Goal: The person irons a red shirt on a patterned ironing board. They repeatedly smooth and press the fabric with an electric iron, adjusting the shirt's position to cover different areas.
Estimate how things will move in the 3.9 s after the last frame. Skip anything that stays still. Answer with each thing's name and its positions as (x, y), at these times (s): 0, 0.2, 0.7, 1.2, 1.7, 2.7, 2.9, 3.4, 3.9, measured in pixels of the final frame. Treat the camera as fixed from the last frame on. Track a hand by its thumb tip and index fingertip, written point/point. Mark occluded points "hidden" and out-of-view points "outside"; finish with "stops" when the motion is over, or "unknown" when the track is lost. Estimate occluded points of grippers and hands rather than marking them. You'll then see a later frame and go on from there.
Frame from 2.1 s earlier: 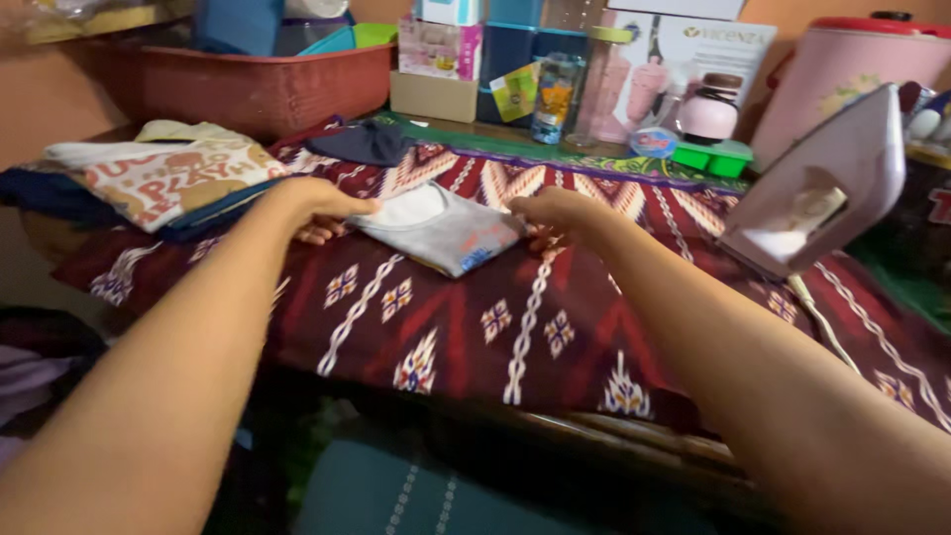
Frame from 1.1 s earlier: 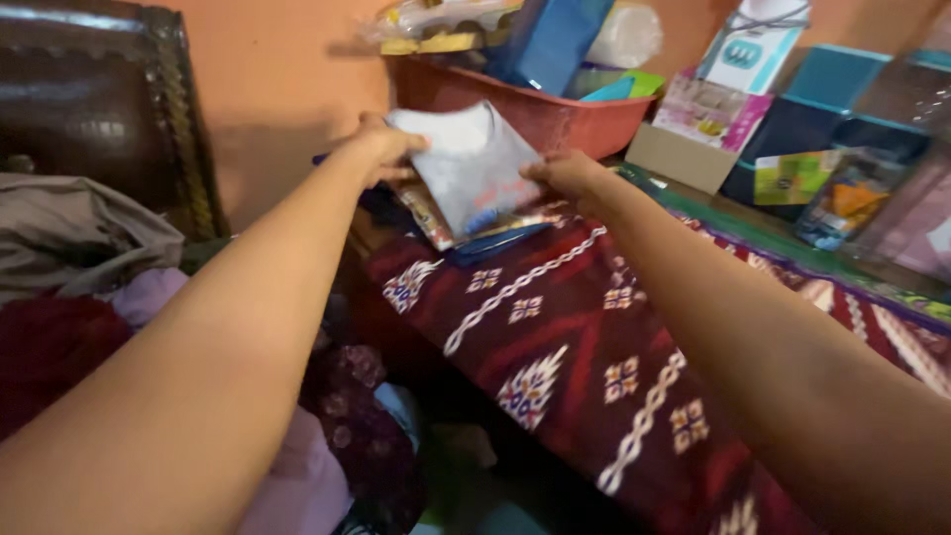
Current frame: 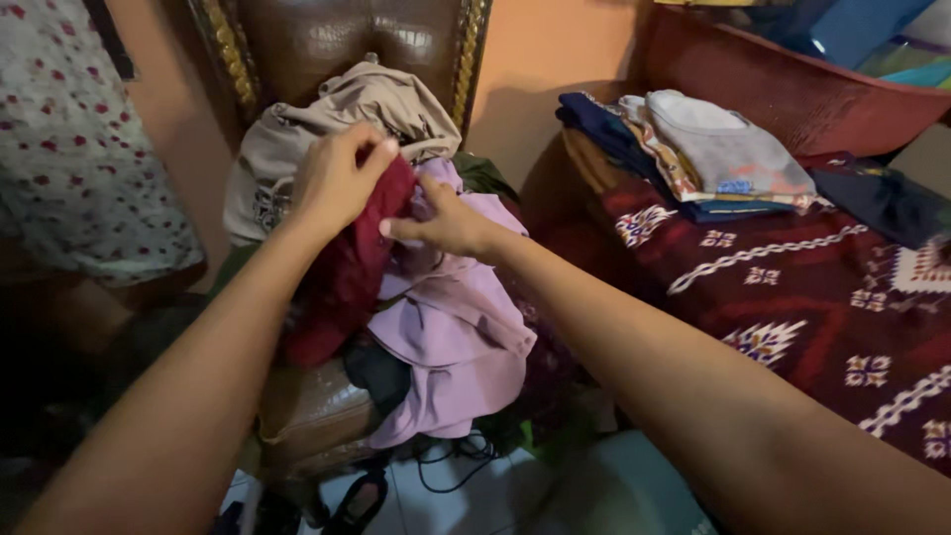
red shirt: (351, 260) (364, 243) (454, 205) (635, 189) outside outside outside outside outside
left hand: (393, 147)/(380, 150) (372, 90)/(380, 114) (436, 151)/(438, 142) (660, 119)/(625, 55) outside outside outside outside outside
right hand: (383, 231)/(396, 170) (406, 177)/(403, 154) (490, 144)/(467, 143) (718, 148)/(692, 124) outside outside outside outside outside

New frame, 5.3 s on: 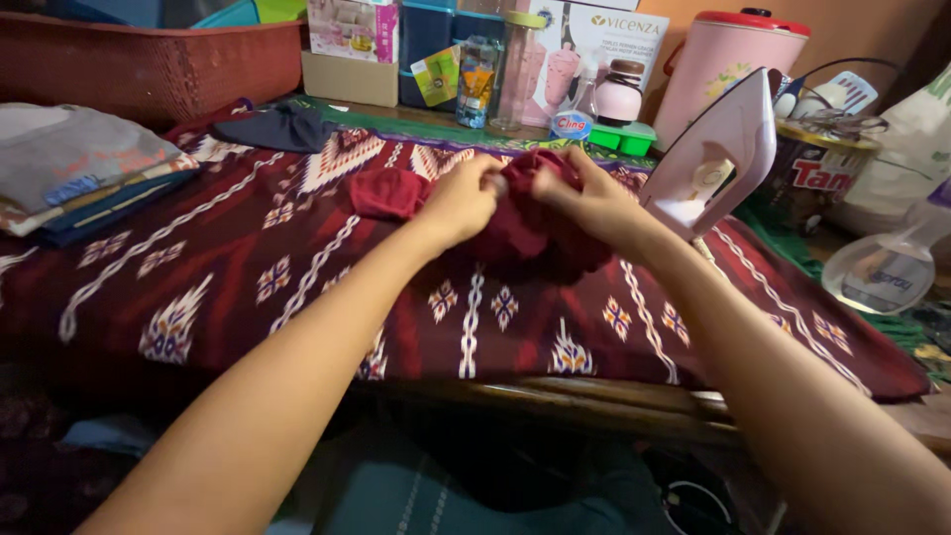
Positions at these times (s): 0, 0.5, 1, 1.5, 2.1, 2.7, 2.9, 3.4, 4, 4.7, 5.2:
red shirt: (520, 220) (527, 201) (541, 216) (535, 220) (539, 216) (496, 271) (484, 271) (399, 151) (422, 131) (478, 214) (452, 131)
left hand: (510, 177)/(507, 168) (414, 182)/(421, 154) (420, 183)/(436, 166) (395, 149)/(398, 153) (387, 211)/(405, 186) (352, 167)/(355, 167) (357, 192)/(334, 171) (233, 145)/(231, 145) (215, 73)/(209, 29) (307, 133)/(340, 66) (349, 78)/(288, 11)
right hand: (541, 176)/(535, 176) (666, 179)/(658, 178) (660, 167)/(641, 171) (683, 201)/(671, 195) (694, 209)/(690, 196) (582, 190)/(585, 217) (549, 202)/(578, 206) (515, 124)/(523, 126) (572, 92)/(562, 93) (617, 135)/(610, 144) (607, 96)/(614, 101)

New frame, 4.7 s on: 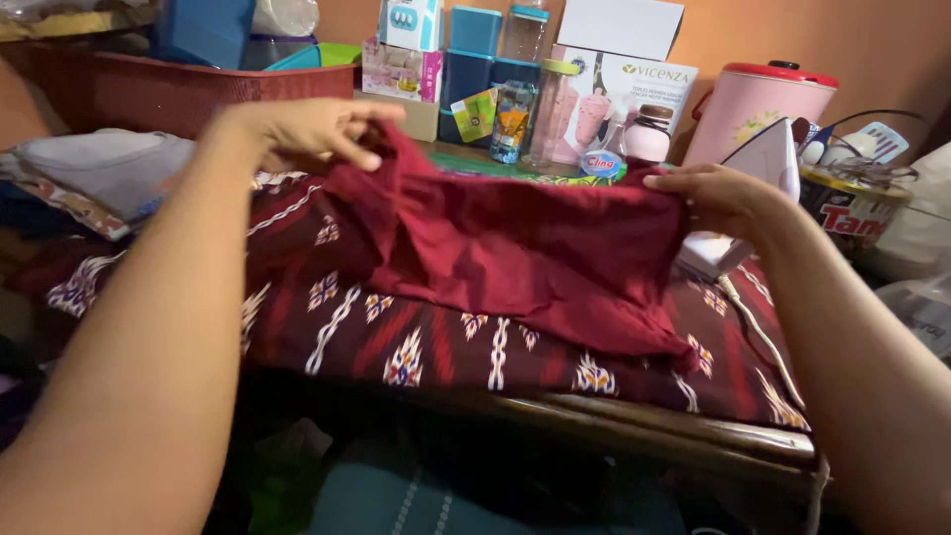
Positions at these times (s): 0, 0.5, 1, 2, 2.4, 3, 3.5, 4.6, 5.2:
red shirt: (520, 250) (498, 175) (517, 234) (514, 285) (509, 288) (506, 261) (503, 265) (515, 261) (515, 261)
clear spray bottle with purple trigger: (921, 305) (921, 305) (921, 305) (921, 305) (921, 305) (921, 305) (921, 305) (921, 305) (807, 292)
left hand: (375, 172)/(406, 116) (410, 125)/(363, 69) (444, 220)/(419, 210) (356, 277)/(325, 287) (402, 205)/(389, 218) (396, 145)/(395, 145) (497, 278)/(483, 248) (544, 268)/(507, 251) (503, 190)/(492, 215)
right hand: (656, 182)/(648, 191) (647, 146)/(653, 151) (620, 243)/(624, 240) (662, 307)/(661, 306) (594, 233)/(578, 220) (607, 183)/(614, 175) (568, 285)/(559, 268) (947, 295)/outside (728, 217)/(694, 234)

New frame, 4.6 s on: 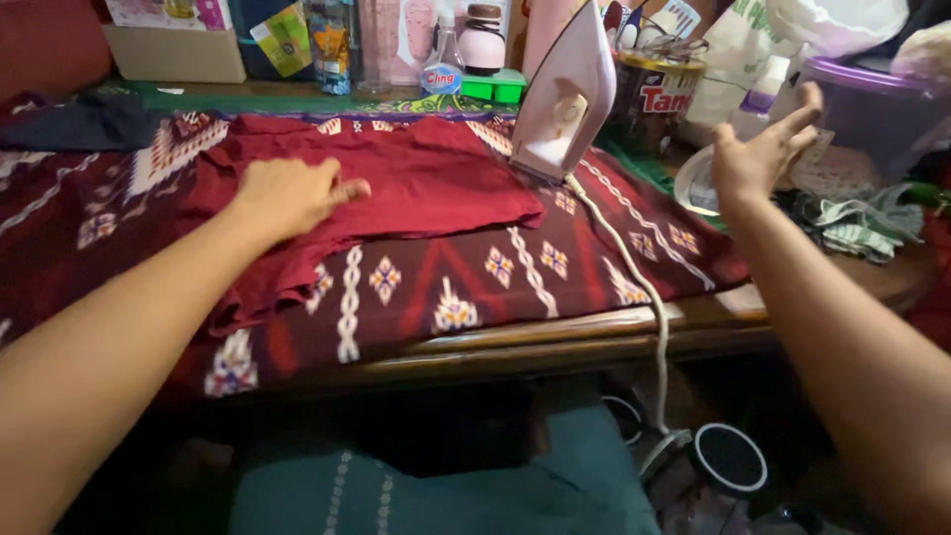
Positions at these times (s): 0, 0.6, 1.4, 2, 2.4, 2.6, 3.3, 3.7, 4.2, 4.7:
white and lilac electric iron: (566, 101) (566, 101) (566, 101) (566, 101) (566, 101) (566, 101) (566, 101) (566, 101) (522, 95) (281, 179)
clear spray bottle with purple trigger: (716, 166) (597, 160) (457, 167) (419, 148) (531, 190) (554, 204) (702, 153) (682, 183) stops
left hand: (368, 192)/(327, 182) (282, 106)/(286, 142) (88, 151)/(134, 175) (179, 182)/(164, 189) (202, 189)/(190, 190) (202, 185)/(190, 188) (447, 224)/(445, 198) (478, 235)/(475, 200) (196, 220)/(200, 206) (109, 191)/(108, 199)
right hand: (727, 137)/(806, 89) (521, 91)/(499, 119) (337, 89)/(355, 131) (340, 64)/(369, 103) (458, 113)/(487, 147) (483, 116)/(497, 156) (697, 114)/(779, 72) (647, 134)/(684, 87) (522, 43)/(530, 54) (224, 118)/(271, 119)

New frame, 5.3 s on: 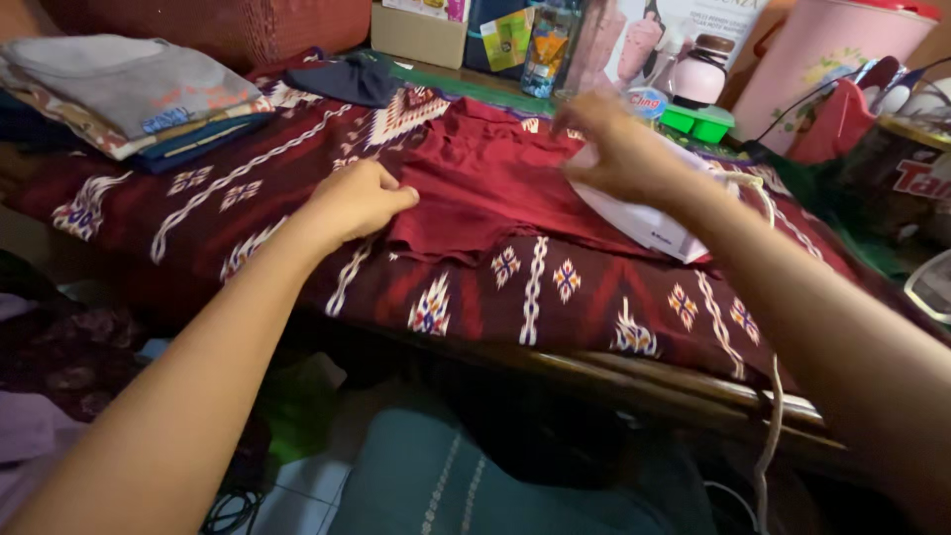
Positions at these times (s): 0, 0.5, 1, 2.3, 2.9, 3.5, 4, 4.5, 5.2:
red shirt: (498, 181) (520, 177) (561, 138) stops
white and lilac electric iron: (654, 193) (666, 191) (647, 192) (471, 211) (463, 226) (459, 217) (471, 214) (485, 220) (516, 200)
left hand: (413, 199)/(392, 214) (420, 225)/(402, 184) (409, 176)/(420, 164) (375, 160)/(392, 156) (374, 164)/(389, 159) (371, 162)/(385, 153) (319, 107)/(330, 103) (299, 164)/(308, 183) (387, 246)/(347, 253)
right hand: (561, 178)/(561, 146) (503, 258)/(507, 249) (614, 147)/(652, 157) (440, 197)/(450, 179) (438, 212)/(445, 186) (424, 205)/(430, 178) (434, 207)/(437, 178) (453, 206)/(462, 183) (477, 170)/(503, 155)

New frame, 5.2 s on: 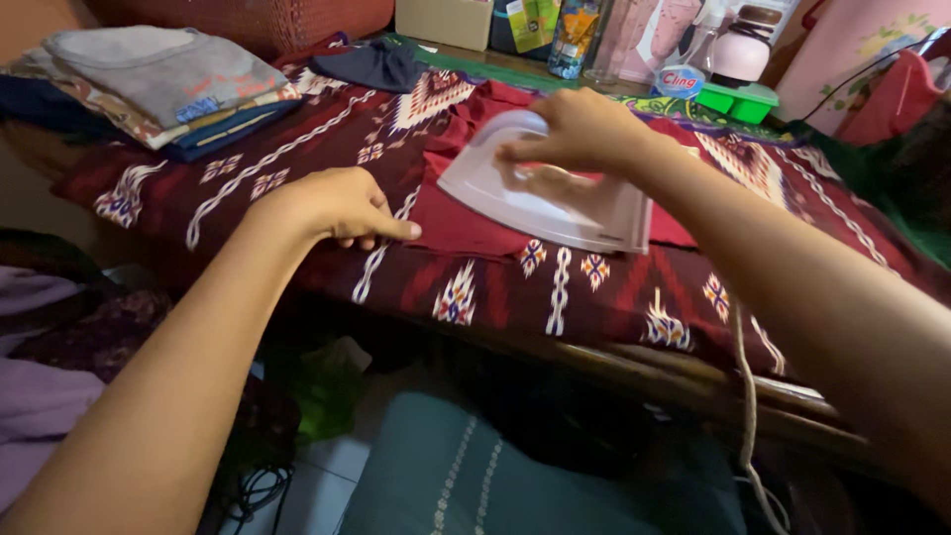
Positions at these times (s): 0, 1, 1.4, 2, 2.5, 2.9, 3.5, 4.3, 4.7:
white and lilac electric iron: (547, 190) (519, 174) (621, 176) (573, 172) (514, 157) (571, 166) (728, 198) (662, 207) (678, 194)
left hand: (415, 237)/(375, 244) (423, 217)/(388, 232) (417, 223)/(394, 232) (421, 150)/(416, 145) (389, 107)/(385, 111) (411, 117)/(407, 131) (444, 142)/(410, 127) (502, 231)/(508, 219) (496, 230)/(525, 226)
right hand: (506, 159)/(533, 143) (481, 147)/(501, 128) (583, 147)/(612, 135) (538, 140)/(565, 127) (473, 128)/(490, 109) (529, 131)/(554, 120) (686, 166)/(720, 160) (630, 185)/(636, 168) (641, 164)/(664, 145)

